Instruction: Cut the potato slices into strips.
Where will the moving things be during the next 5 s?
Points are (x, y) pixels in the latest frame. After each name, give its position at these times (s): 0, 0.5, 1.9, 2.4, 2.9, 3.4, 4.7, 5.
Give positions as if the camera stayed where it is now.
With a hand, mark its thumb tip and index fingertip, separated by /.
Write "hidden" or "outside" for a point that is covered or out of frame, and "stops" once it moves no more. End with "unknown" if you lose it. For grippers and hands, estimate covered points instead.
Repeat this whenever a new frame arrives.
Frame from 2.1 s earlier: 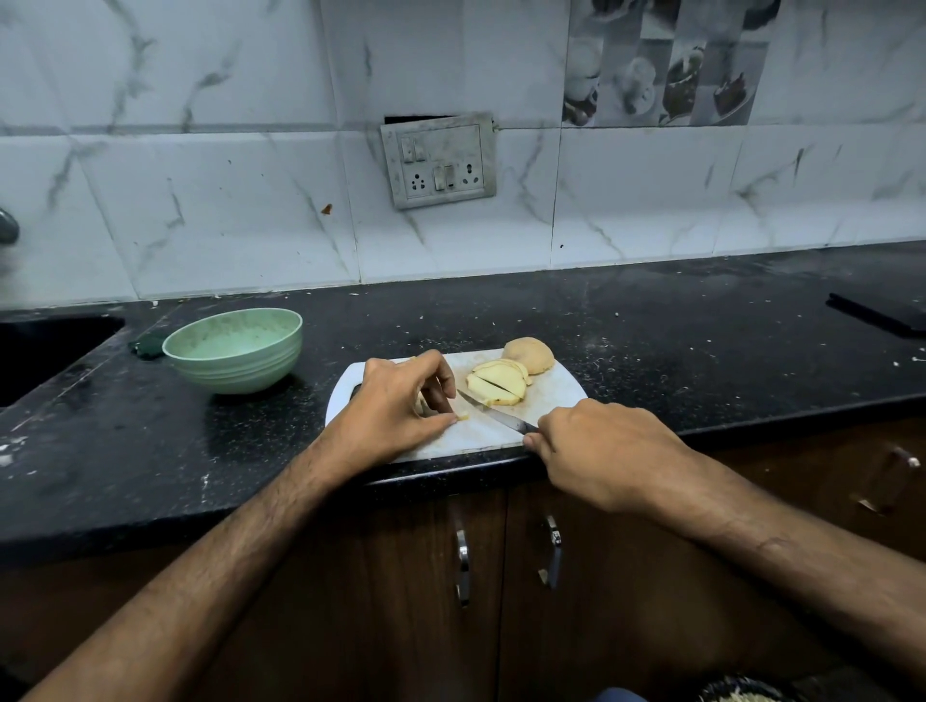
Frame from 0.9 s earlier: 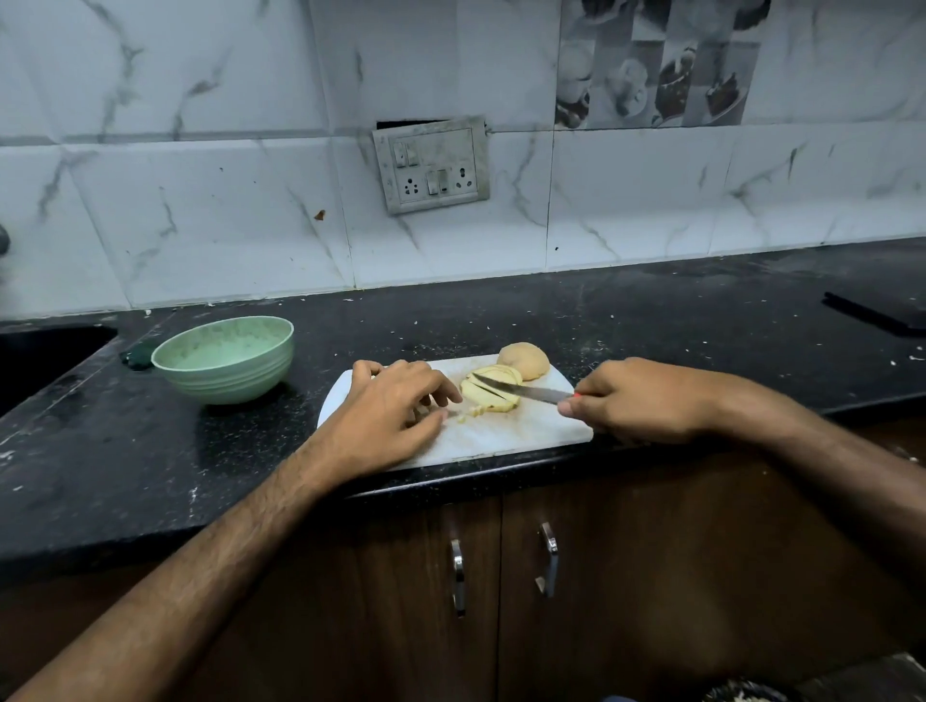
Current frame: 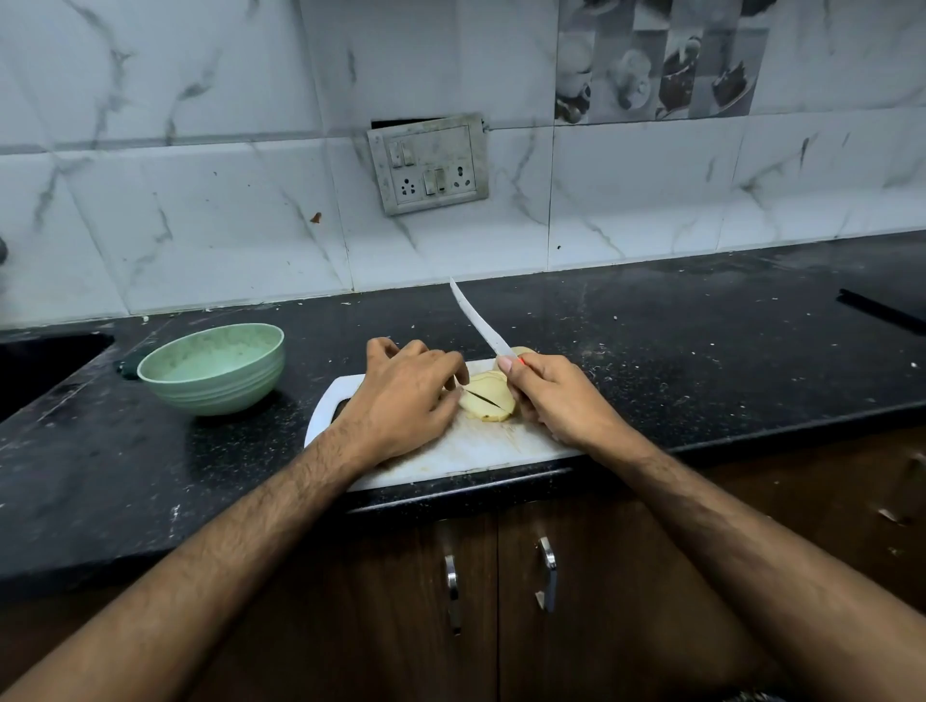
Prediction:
kitchen knife: (493, 339) (494, 338) (498, 338) (499, 337) (491, 342) (524, 431) (517, 437) (502, 445)
potato strip: hidden (486, 414) (488, 412) (486, 415) (465, 424) (461, 428) (457, 432) (452, 436)
left hand: (462, 383)/(459, 379) (463, 395)/(462, 378) (503, 410)/(475, 389) (463, 405)/(476, 390) (456, 429)/(464, 418) (446, 438)/(467, 422) (445, 439)/(454, 429) (445, 439)/(451, 433)
right hand: (502, 356)/(519, 396) (501, 355)/(519, 398) (502, 354)/(516, 395) (505, 352)/(518, 394) (500, 358)/(518, 398) (538, 429)/(578, 455) (531, 441)/(561, 456) (520, 451)/(553, 466)

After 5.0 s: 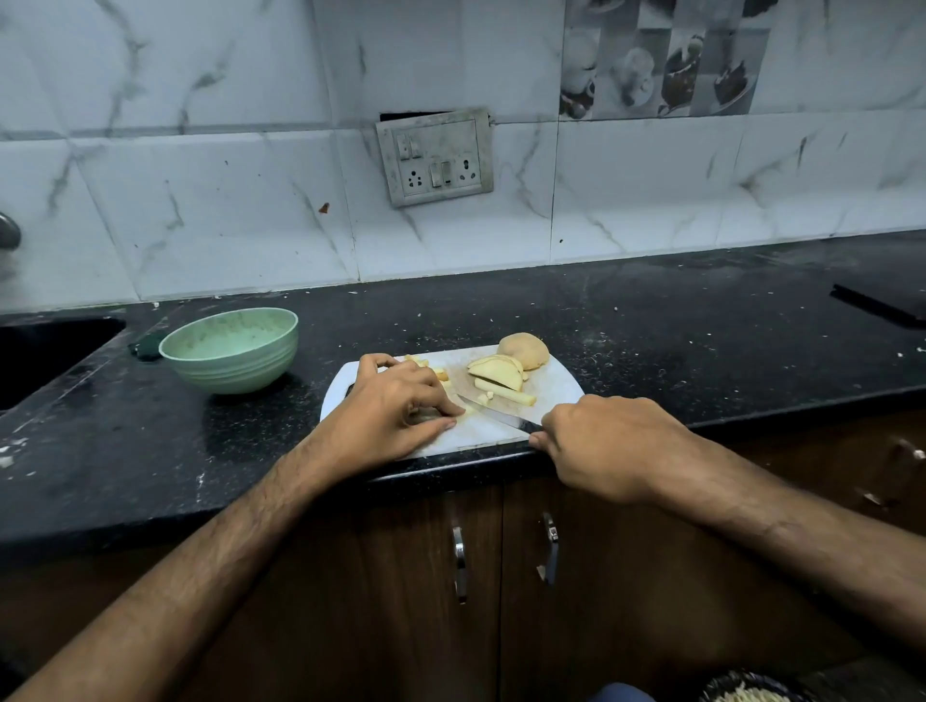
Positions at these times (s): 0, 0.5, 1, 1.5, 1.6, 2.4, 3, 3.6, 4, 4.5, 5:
kitchen knife: (511, 420) (505, 422) (506, 419) (495, 437) (492, 435) (509, 307) (505, 312) (511, 310) (504, 350) (525, 409) (529, 403)
potato strip: (462, 414) (458, 415) (452, 418) (447, 422) (443, 422) hidden hidden hidden hidden hidden hidden
potato strip: (505, 392) (505, 392) (505, 392) (505, 392) (505, 392) (505, 392) (505, 392) (511, 400) (478, 406) (472, 411) (470, 412)
diced potato pieces: (428, 368) (428, 368) (428, 368) (428, 368) (428, 368) (440, 380) (446, 387) (440, 383) stops
left hand: (455, 416)/(460, 411) (452, 420)/(449, 417) (446, 425)/(443, 419) (445, 425)/(442, 419) (442, 424)/(432, 403) (491, 401)/(497, 397) (442, 350)/(452, 349) (487, 397)/(496, 383) (455, 414)/(472, 405) (444, 421)/(476, 409) (442, 423)/(474, 408)
right hand: (528, 425)/(558, 439) (520, 426)/(551, 443) (519, 422)/(544, 436) (509, 441)/(530, 446) (506, 441)/(531, 447) (513, 323)/(520, 358) (512, 326)/(521, 363) (515, 324)/(523, 360) (514, 359)/(540, 396) (540, 415)/(567, 436) (540, 405)/(569, 426)

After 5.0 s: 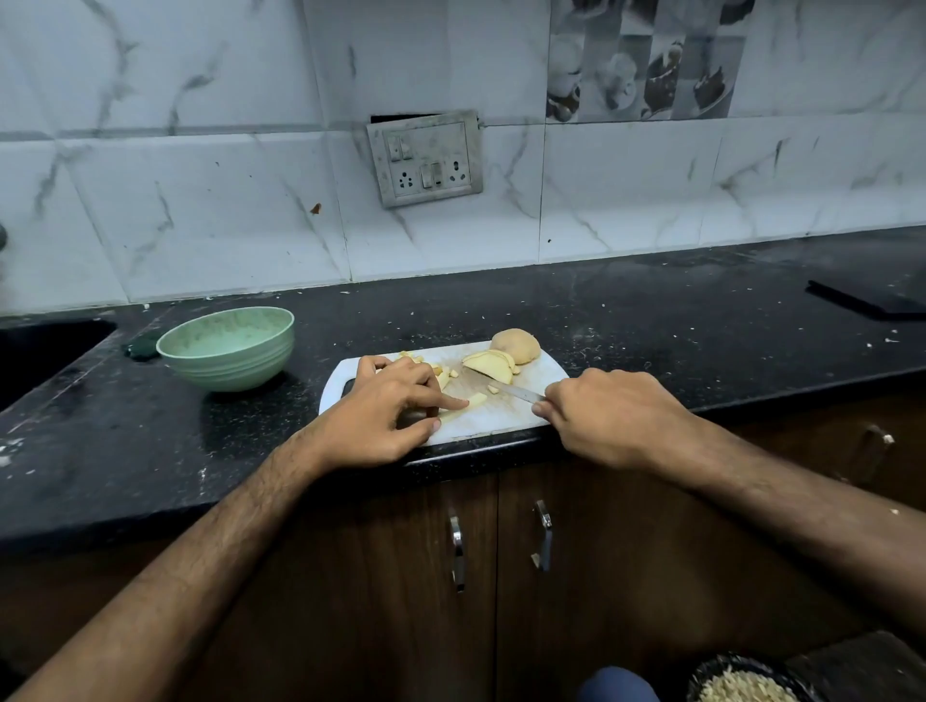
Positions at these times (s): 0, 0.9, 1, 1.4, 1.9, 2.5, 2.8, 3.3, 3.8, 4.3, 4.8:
kitchen knife: (522, 394) (500, 416) (500, 418) (497, 420) (498, 421) (488, 423) (491, 423) (482, 419) (477, 436) (546, 402) (507, 303)
potato strip: (466, 404) (453, 413) (453, 414) (448, 416) (447, 417) (446, 417) (443, 420) (437, 419) (434, 420) hidden hidden
left hand: (439, 415)/(469, 401) (438, 416)/(463, 405) (439, 417)/(462, 406) (442, 420)/(446, 416) (440, 421)/(440, 417) (441, 422)/(442, 417) (439, 422)/(434, 420) (437, 421)/(428, 417) (439, 421)/(427, 413) (438, 413)/(448, 406) (479, 400)/(505, 394)
right hand: (533, 395)/(561, 416) (516, 422)/(540, 436) (517, 422)/(534, 428) (511, 422)/(541, 438) (513, 424)/(536, 431) (500, 428)/(526, 441) (505, 425)/(536, 443) (498, 420)/(534, 443) (490, 443)/(528, 465) (570, 410)/(608, 419) (512, 318)/(520, 352)

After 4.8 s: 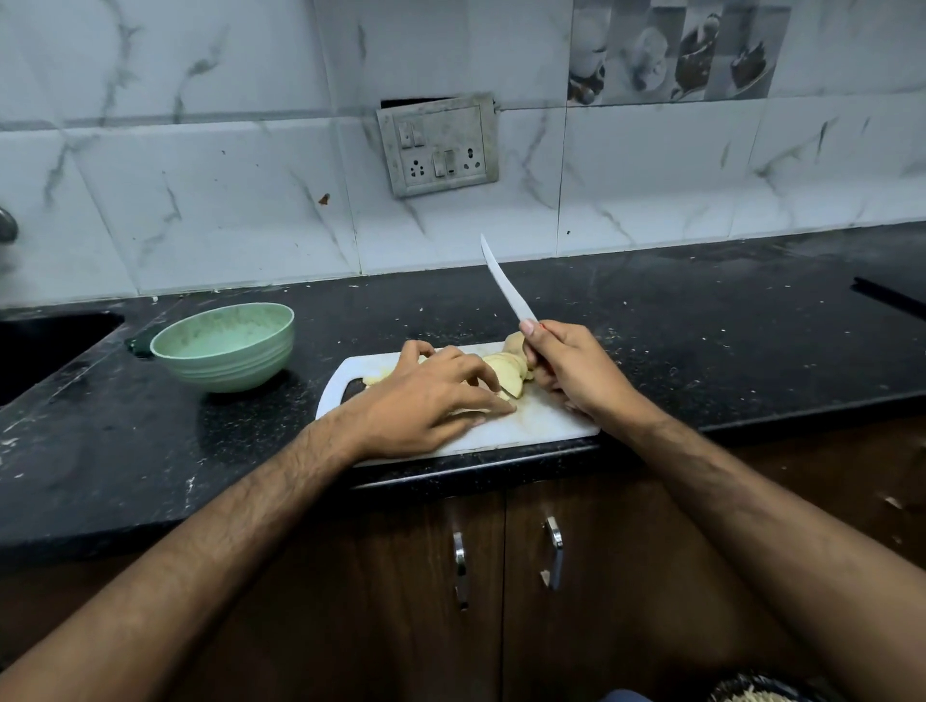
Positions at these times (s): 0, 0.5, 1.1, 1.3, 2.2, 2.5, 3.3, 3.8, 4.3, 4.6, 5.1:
kitchen knife: (518, 304) (516, 309) (516, 308) (517, 307) (516, 310) (546, 388) (523, 402) (515, 401) (515, 400) (528, 420) (566, 417)
half-round potato slice: (506, 378) (506, 378) (506, 378) (506, 378) (512, 405) (510, 403) (507, 406) (506, 403) (505, 399) (507, 402) hidden
diced potato pieces: (448, 382) (462, 382) hidden hidden hidden hidden (378, 383) stops
left hand: (485, 409)/(514, 402) (471, 376)/(464, 377) (478, 359)/(461, 358) (466, 348)/(483, 339) (491, 402)/(485, 398) (508, 415)/(478, 392) (504, 409)/(481, 393) (506, 409)/(483, 401) (508, 411)/(489, 405) (509, 408)/(486, 401) (494, 403)/(494, 385)
right hand: (524, 320)/(532, 358) (522, 323)/(530, 363) (523, 324)/(532, 364) (522, 323)/(532, 364) (522, 324)/(532, 366) (561, 392)/(600, 419) (537, 409)/(554, 417) (537, 436)/(536, 426) (532, 431)/(538, 424) (544, 441)/(560, 447) (582, 426)/(608, 438)

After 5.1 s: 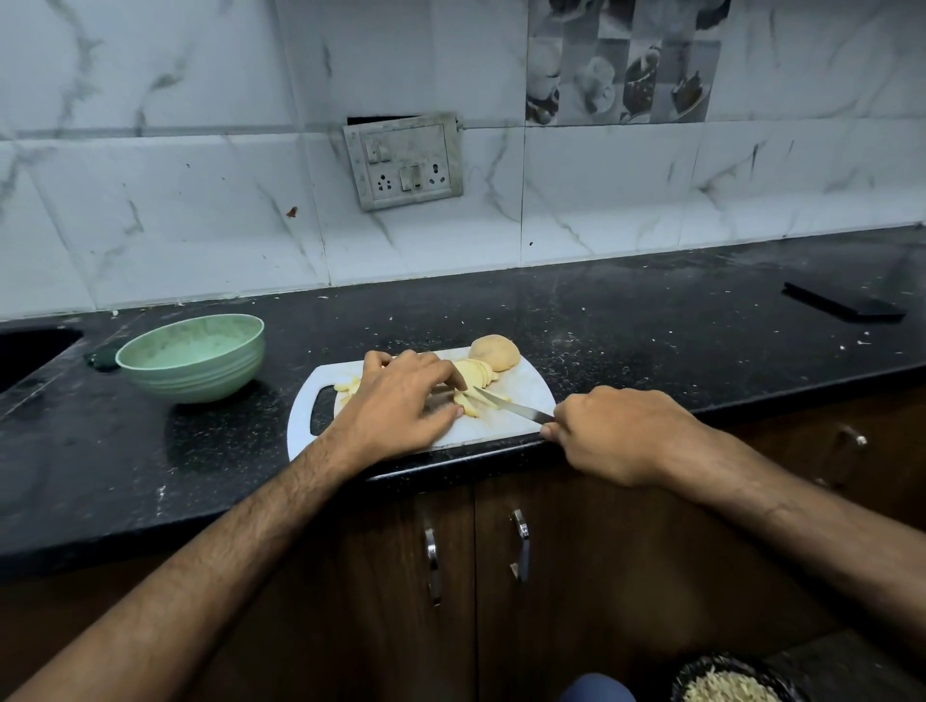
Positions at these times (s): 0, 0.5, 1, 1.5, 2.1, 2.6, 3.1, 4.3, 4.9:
kitchen knife: (527, 412) (518, 410) (507, 414) (495, 403) (488, 412) (477, 425) (474, 432) (473, 419) (474, 440)
curved potato strip: (467, 407) (462, 412) (460, 414) (451, 418) (449, 418) (447, 419) (443, 420) (432, 420) (426, 419)
left hand: (460, 403)/(461, 386) (453, 400)/(461, 395) (441, 405)/(448, 399) (439, 420)/(447, 412) (436, 424)/(441, 419) (435, 423)/(441, 419) (436, 426)/(436, 421) (427, 424)/(412, 381) (417, 421)/(409, 385)
right hand: (540, 419)/(565, 431) (532, 418)/(555, 430) (523, 417)/(547, 430) (505, 406)/(530, 422) (501, 416)/(527, 435) (486, 432)/(506, 443) (486, 441)/(513, 455) (486, 424)/(509, 436) (483, 447)/(510, 448)

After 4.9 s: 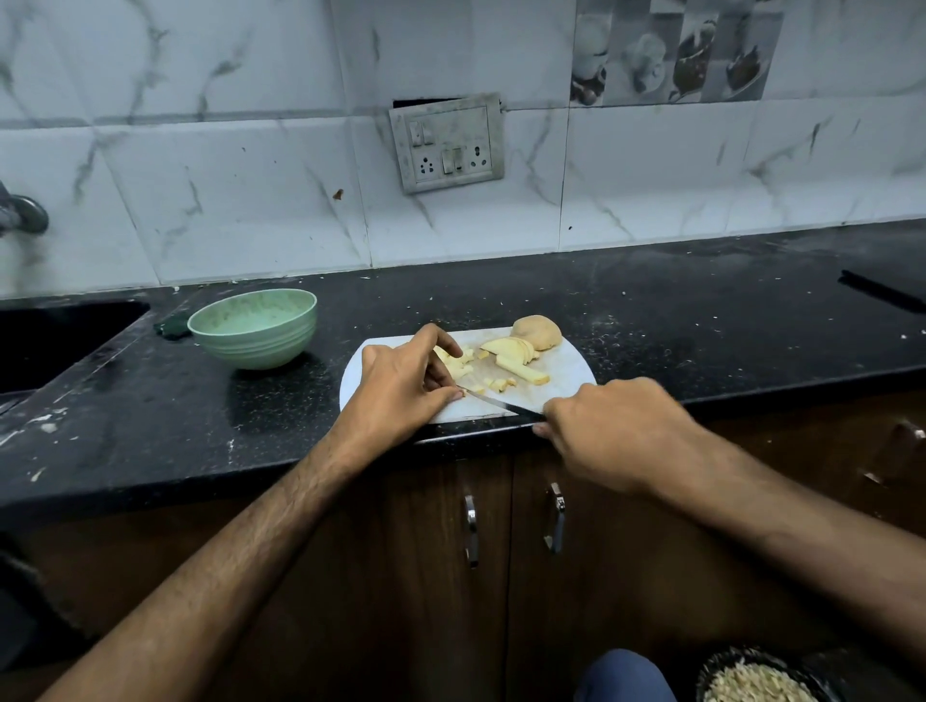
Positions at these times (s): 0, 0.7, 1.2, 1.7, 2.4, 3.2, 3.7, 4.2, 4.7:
kitchen knife: (518, 410) (521, 290) (525, 291) (528, 291) (556, 367) (554, 389) (545, 380) (541, 374) (527, 392)
thick potato strip: (522, 371) (522, 371) (522, 371) (528, 384) (502, 383) (500, 387) (499, 387) (496, 386) (491, 389)
left hand: (461, 393)/(455, 357) (517, 378)/(507, 379) (485, 341)/(487, 338) (512, 377)/(511, 363) (482, 393)/(500, 378) (481, 396)/(502, 381) (482, 396)/(499, 381) (485, 396)/(496, 383) (482, 396)/(493, 386)
right hand: (528, 416)/(552, 420) (523, 306)/(533, 339) (528, 306)/(539, 340) (532, 304)/(539, 339) (571, 371)/(610, 399) (569, 393)/(591, 405) (557, 383)/(582, 399) (552, 374)/(575, 390) (538, 396)/(557, 409)

